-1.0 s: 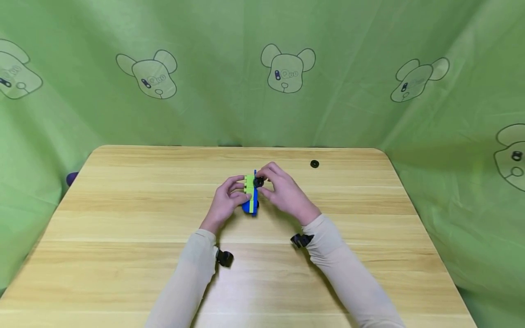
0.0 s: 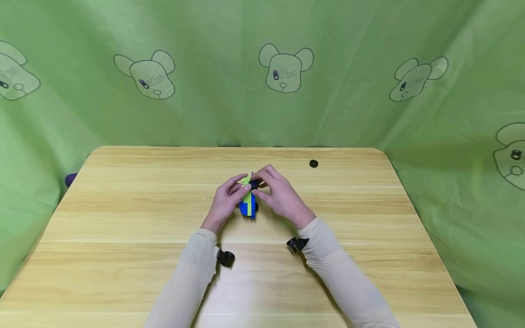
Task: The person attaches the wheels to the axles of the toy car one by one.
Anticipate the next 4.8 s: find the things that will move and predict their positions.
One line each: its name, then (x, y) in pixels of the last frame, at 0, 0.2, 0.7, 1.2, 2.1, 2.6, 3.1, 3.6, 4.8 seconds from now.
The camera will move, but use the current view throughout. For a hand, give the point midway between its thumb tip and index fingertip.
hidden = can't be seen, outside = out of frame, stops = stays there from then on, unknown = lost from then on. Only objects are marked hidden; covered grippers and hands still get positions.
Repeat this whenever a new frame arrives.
left hand: (261, 179) (261, 179) (260, 179) (260, 180) (259, 188) stops
right hand: (265, 185) (265, 183) (267, 183) (265, 186) (269, 184) (270, 183) (282, 179) (315, 170) (325, 163)

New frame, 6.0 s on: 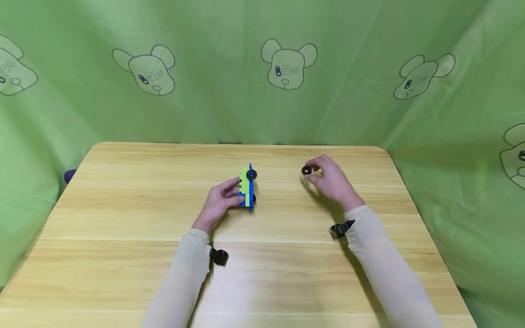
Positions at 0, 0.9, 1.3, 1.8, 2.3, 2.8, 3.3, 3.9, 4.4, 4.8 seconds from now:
black toy wheel: (307, 170) (294, 183) (286, 188) (280, 192) (272, 195) (263, 199) (258, 201) (256, 199) stops
right hand: (318, 171) (306, 183) (299, 189) (292, 192) (284, 196) (276, 199) (271, 201) (268, 200) stops

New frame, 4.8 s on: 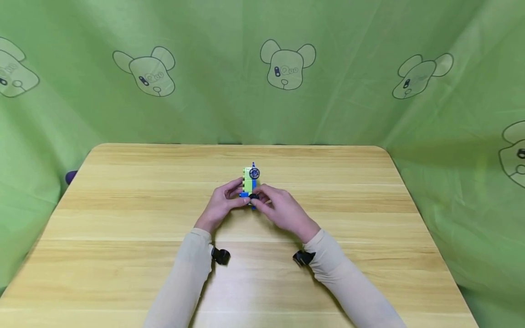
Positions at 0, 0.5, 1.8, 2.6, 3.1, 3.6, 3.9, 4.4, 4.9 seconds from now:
green and blue toy car: (249, 185) (250, 184) (250, 184) (254, 189) (255, 193) (257, 197) (256, 199) (254, 196) (256, 191)
black toy wheel: (254, 173) (254, 171) (255, 172) (260, 178) (264, 186) (269, 195) stops
black toy wheel: (253, 199) (252, 199) (254, 198) (255, 204) (254, 209) (252, 214) (248, 212) (242, 207) (243, 200)
right hand: (266, 197) (269, 196) (269, 195) (274, 193) (279, 179) (279, 182) (281, 188) stops

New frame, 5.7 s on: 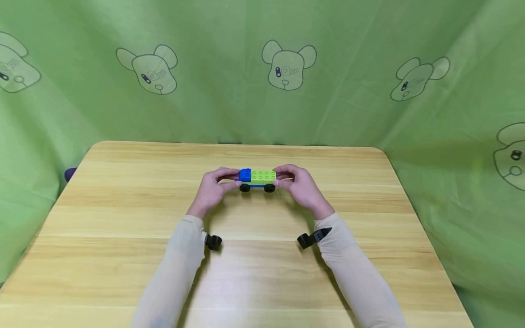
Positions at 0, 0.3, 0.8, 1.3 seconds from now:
green and blue toy car: (257, 179) (257, 171) (254, 166) (253, 167)
black toy wheel: (269, 188) (268, 181) (264, 174) (263, 176)
black toy wheel: (244, 188) (244, 180) (242, 173) (242, 175)
left hand: (254, 177) (254, 170) stops
right hand: (286, 175) (285, 170) (281, 165) (280, 167)

